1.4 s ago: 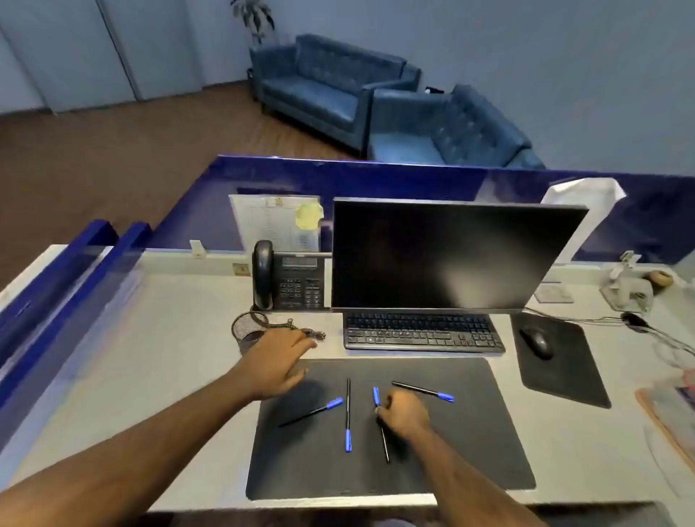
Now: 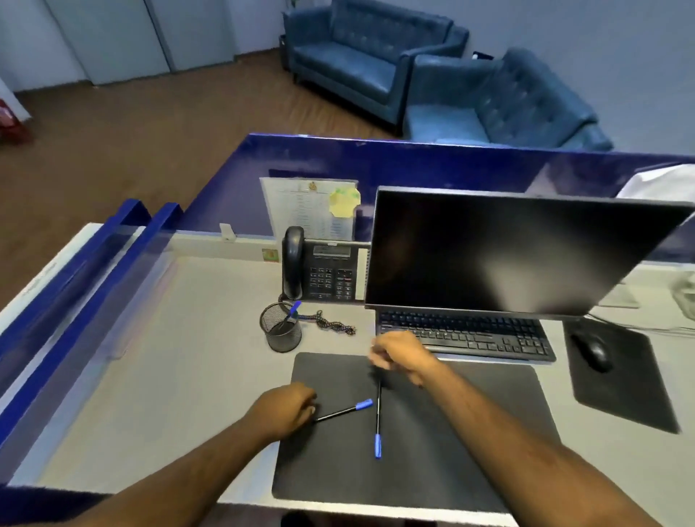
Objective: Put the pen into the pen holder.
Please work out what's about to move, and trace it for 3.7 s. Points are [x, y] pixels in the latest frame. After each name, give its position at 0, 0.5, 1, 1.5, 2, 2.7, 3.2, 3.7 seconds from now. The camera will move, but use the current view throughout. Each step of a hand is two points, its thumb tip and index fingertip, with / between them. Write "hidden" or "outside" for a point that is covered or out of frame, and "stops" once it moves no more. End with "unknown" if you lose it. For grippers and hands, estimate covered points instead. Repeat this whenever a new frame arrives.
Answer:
black pen with blue cap: [340, 413] [355, 413] [278, 282] [280, 312] stops
black pen with blue cap: [378, 419] [378, 419] [378, 419] [382, 419] [328, 339] [291, 329] stops
black pen with blue cap: [466, 403] [466, 403] [466, 403] [466, 403] [466, 403] [466, 403] [471, 416] [320, 329]
left hand: [309, 406]/[307, 401] [336, 434]/[337, 423] [283, 292]/[278, 291] [281, 347]/[273, 356] [252, 379]/[242, 392] [287, 370]/[283, 376] [333, 405]/[324, 411] [259, 381]/[257, 385]
right hand: [371, 342]/[370, 347] [483, 433]/[475, 440] [444, 393]/[439, 396] [383, 424]/[405, 440] [331, 354]/[331, 359] [392, 367]/[392, 377] [488, 425]/[479, 417] [346, 335]/[342, 336]

